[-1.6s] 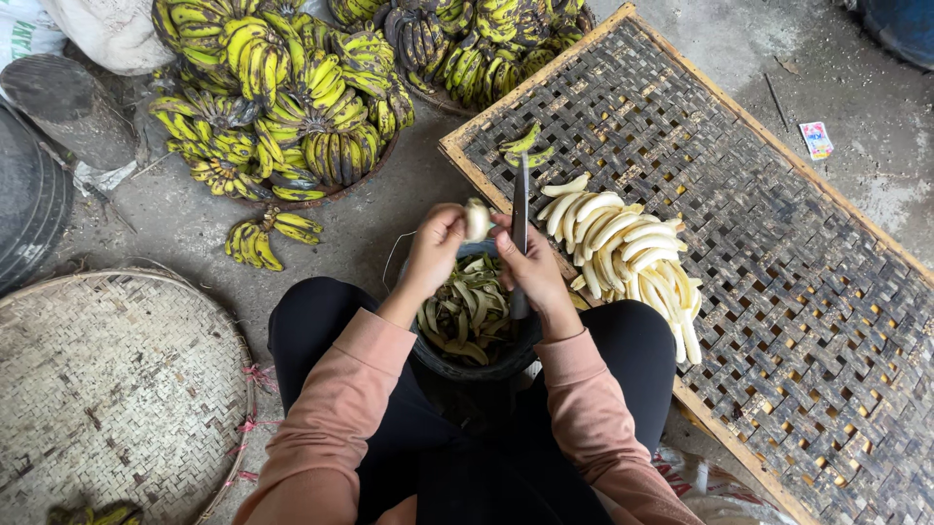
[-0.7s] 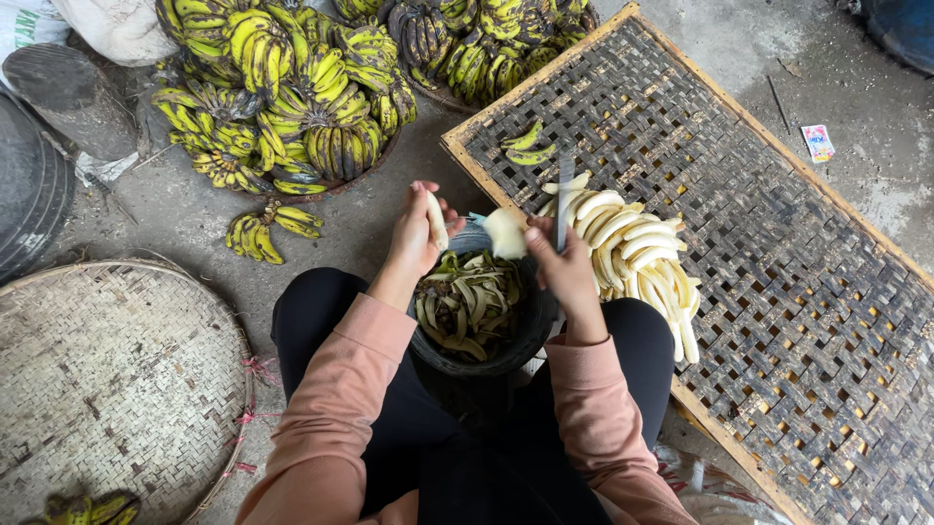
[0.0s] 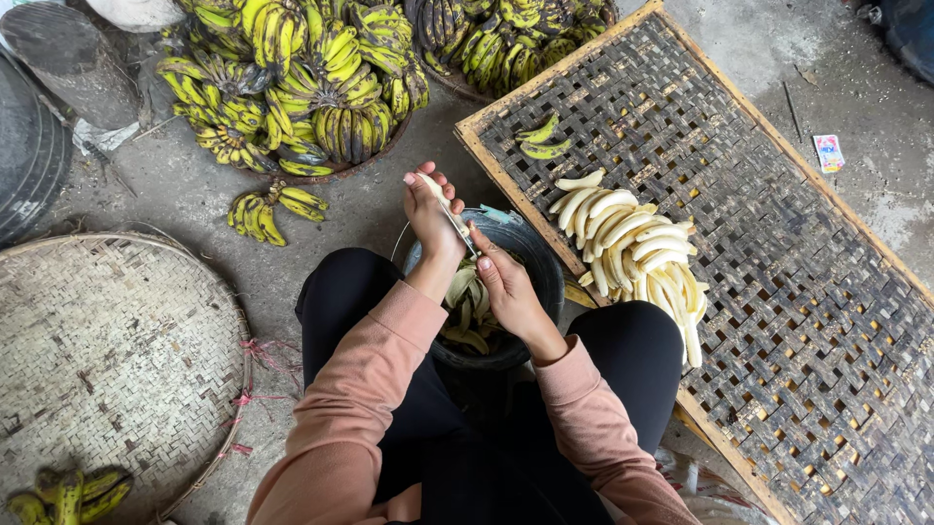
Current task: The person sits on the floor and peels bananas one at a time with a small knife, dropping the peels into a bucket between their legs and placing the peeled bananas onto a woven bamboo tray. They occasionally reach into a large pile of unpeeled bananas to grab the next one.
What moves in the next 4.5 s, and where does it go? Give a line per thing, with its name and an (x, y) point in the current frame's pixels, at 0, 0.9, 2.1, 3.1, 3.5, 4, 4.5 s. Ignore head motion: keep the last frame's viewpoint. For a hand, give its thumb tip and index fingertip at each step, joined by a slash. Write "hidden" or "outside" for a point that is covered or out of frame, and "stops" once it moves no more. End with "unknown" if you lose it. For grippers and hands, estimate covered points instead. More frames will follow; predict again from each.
small knife: (460, 230) (463, 211) (689, 231) (516, 210) (523, 191) (517, 221) (553, 192)
partly peeled banana: (435, 195) (474, 233) hidden hidden hidden hidden hidden
small green banana: (546, 150) (546, 150) (518, 156) (478, 200) (483, 207) (425, 170) (507, 208)
left hand: (405, 174)/(429, 168) (456, 196)/(472, 203) (553, 151)/(552, 139) (502, 231)/(509, 215) (501, 241)/(510, 224) (404, 160)/(424, 148) (506, 226)/(503, 208)
right hand: (480, 261)/(473, 231) (481, 246)/(479, 213) (672, 263)/(714, 243) (528, 244)/(534, 210) (531, 222)/(526, 231) (525, 212)/(509, 228) (512, 210)/(514, 208)

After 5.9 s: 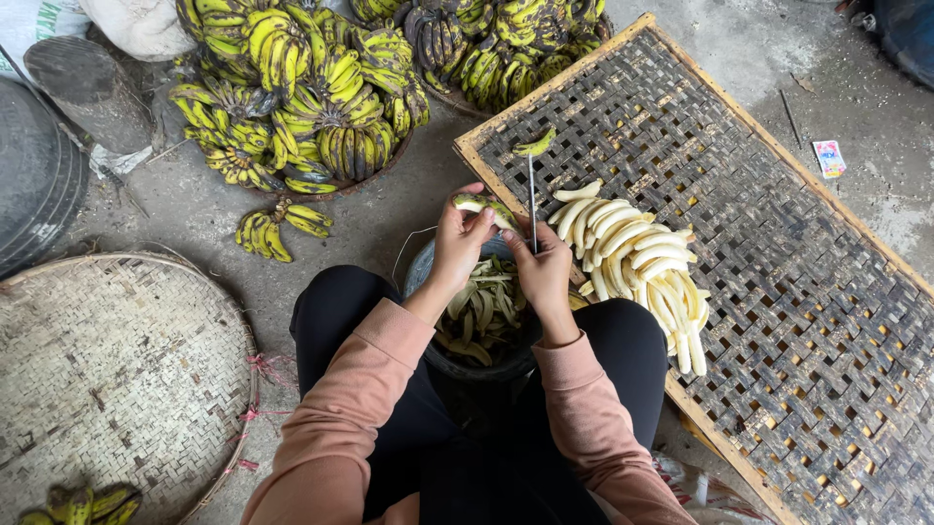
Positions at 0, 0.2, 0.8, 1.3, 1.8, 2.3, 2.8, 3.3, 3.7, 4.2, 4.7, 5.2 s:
small knife: (533, 207) (513, 214) (549, 205) (450, 238) (451, 229) (455, 210) (557, 238) (688, 243) (664, 205) (501, 196) (499, 198) (501, 233)
small green banana: (485, 209) (484, 206) (450, 190) (437, 202) (445, 213) (467, 232) (508, 234) (593, 210) hidden hidden hidden hidden
small green banana: (536, 144) (536, 144) (536, 144) (536, 144) (536, 144) (536, 144) (536, 144) (536, 144) (544, 135) (484, 176) (469, 206) (418, 179)
left hand: (488, 212)/(479, 190) (497, 216)/(485, 189) (448, 197)/(436, 164) (411, 169)/(430, 167) (420, 177)/(437, 178) (453, 199)/(471, 198) (533, 214)/(542, 204) (612, 172)/(612, 159) (538, 156)/(534, 136) (483, 216)/(496, 198) (487, 237)/(494, 219) (400, 180)/(411, 163)
right hand: (504, 233)/(513, 218) (509, 237)/(511, 238) (537, 240)/(552, 209) (472, 266)/(466, 228) (470, 258)/(465, 224) (477, 245)/(471, 212) (554, 252)/(587, 201) (672, 275)/(731, 254) (647, 236)/(689, 217) (520, 221)/(512, 195) (514, 222)/(518, 216) (508, 222)/(493, 251)

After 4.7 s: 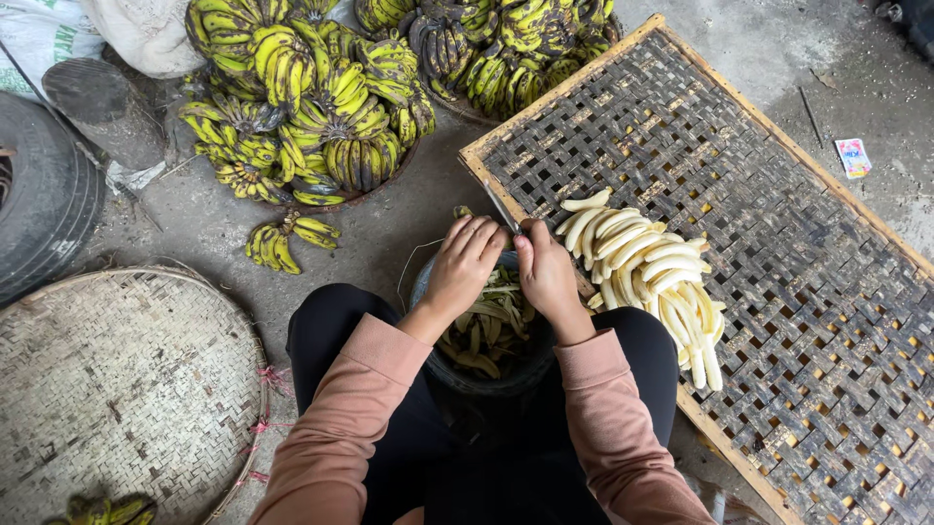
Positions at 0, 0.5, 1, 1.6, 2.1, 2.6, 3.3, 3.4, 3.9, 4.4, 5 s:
small knife: (504, 210) (507, 243) (554, 211) (547, 218) (560, 223) (560, 221) (460, 246) (460, 246) (460, 222) (504, 202) (754, 270)
small green banana: (470, 223) (418, 196) (512, 238) (510, 240) (498, 242) (491, 245) (447, 214) (447, 214) (466, 233) (511, 240) (652, 231)
left hand: (492, 250)/(499, 231) (403, 193)/(415, 176) (508, 245)/(510, 233) (515, 244)/(523, 250) (496, 232)/(506, 235) (502, 246)/(503, 216) (430, 179)/(448, 180) (428, 178)/(447, 180) (459, 195)/(470, 203) (507, 211)/(530, 203) (675, 248)/(672, 230)
right hand: (519, 234)/(523, 227) (514, 232)/(500, 262) (517, 237)/(521, 236) (523, 239)/(529, 245) (521, 242)/(521, 248) (528, 251)/(530, 235) (485, 275)/(476, 236) (484, 274)/(476, 238) (487, 259)/(481, 226) (521, 255)/(533, 214) (730, 289)/(794, 269)

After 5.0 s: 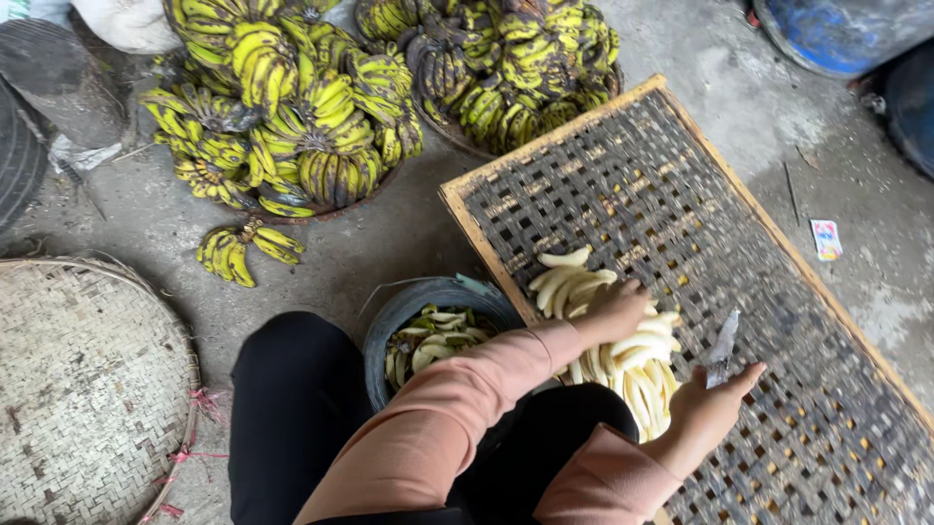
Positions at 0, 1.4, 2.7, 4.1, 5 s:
small knife: (721, 350) hidden (699, 333) (665, 316) (477, 296)
bunch of spotted green bananas: (264, 66) (258, 58) (489, 204) (498, 196) (498, 196)
dark-spotted banana: hidden hidden hidden (387, 127) (415, 271)
left hand: (647, 312)/(646, 294) (302, 86)/(220, 59) (479, 184)/(487, 171) (397, 150)/(391, 135) (452, 307)/(468, 288)

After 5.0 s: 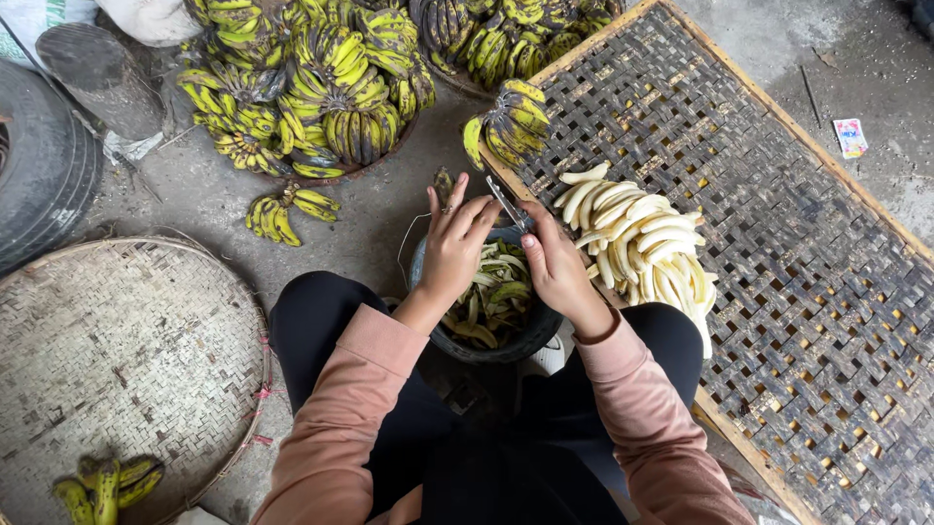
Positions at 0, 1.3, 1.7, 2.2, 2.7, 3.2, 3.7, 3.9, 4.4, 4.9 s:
small knife: (506, 204) (498, 228) (503, 210) (560, 187) (565, 208) (533, 197) (522, 204) (559, 186) (532, 193) (563, 191)
dark-spotted banana: (447, 194) (404, 185) (433, 189) (507, 228) (412, 182) (503, 219) (500, 219) (503, 220) (467, 199) (531, 211)
left hand: (483, 225)/(496, 203) (385, 178)/(393, 160) (433, 187)/(431, 168) (507, 229)/(510, 212) (408, 180)/(414, 167) (513, 233)/(504, 207) (505, 228)/(504, 204) (507, 224)/(508, 204) (448, 190)/(451, 175) (474, 241)/(484, 228)
right hand: (527, 234)/(525, 205) (501, 228)/(499, 235) (488, 244)/(494, 236) (522, 210)/(522, 206) (530, 217)/(525, 214) (515, 218)/(521, 209) (512, 218)/(520, 217) (524, 212)/(524, 215) (516, 225)/(519, 207) (526, 222)/(535, 211)

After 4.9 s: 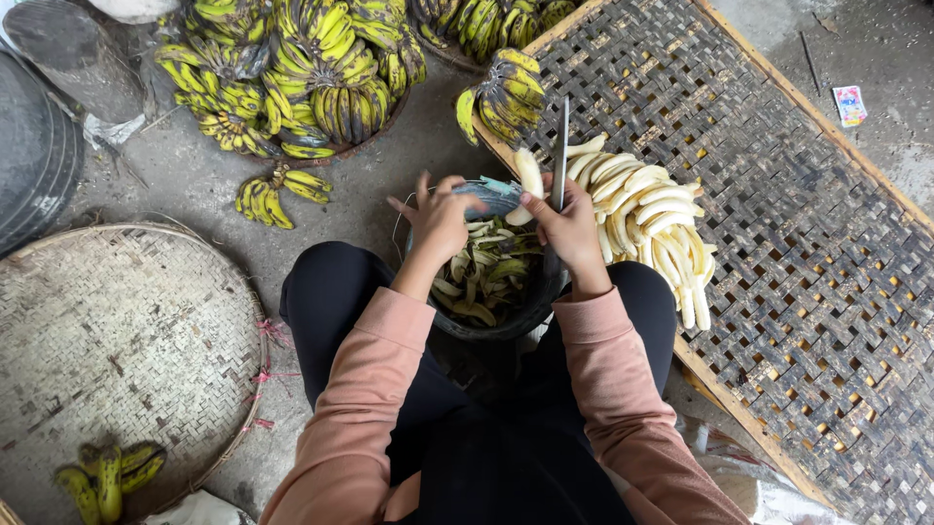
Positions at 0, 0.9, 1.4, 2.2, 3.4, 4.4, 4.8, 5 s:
small knife: (560, 163) (448, 218) (447, 199) (470, 155) (739, 313) (757, 146) (503, 170) (482, 198)
dark-spotted banana: (528, 185) (435, 174) (446, 182) (483, 195) (708, 337) (717, 328) (725, 321) (725, 321)
yellow-green banana: (466, 114) (466, 114) (466, 114) (466, 114) (452, 112) (463, 66) (471, 162) (487, 182)
left hand: (470, 219)/(480, 205) (396, 142)/(424, 127) (408, 148)/(434, 143) (446, 156)/(494, 138) (462, 120)/(433, 82) (499, 86)/(499, 81) (471, 160)/(481, 161) (465, 179)/(474, 180)
right hand: (523, 196)/(532, 184) (478, 246)/(467, 203) (479, 234)/(468, 196) (511, 209)/(509, 165) (716, 324)/(746, 335) (712, 159)/(744, 134) (517, 201)/(540, 134) (502, 221)/(513, 159)

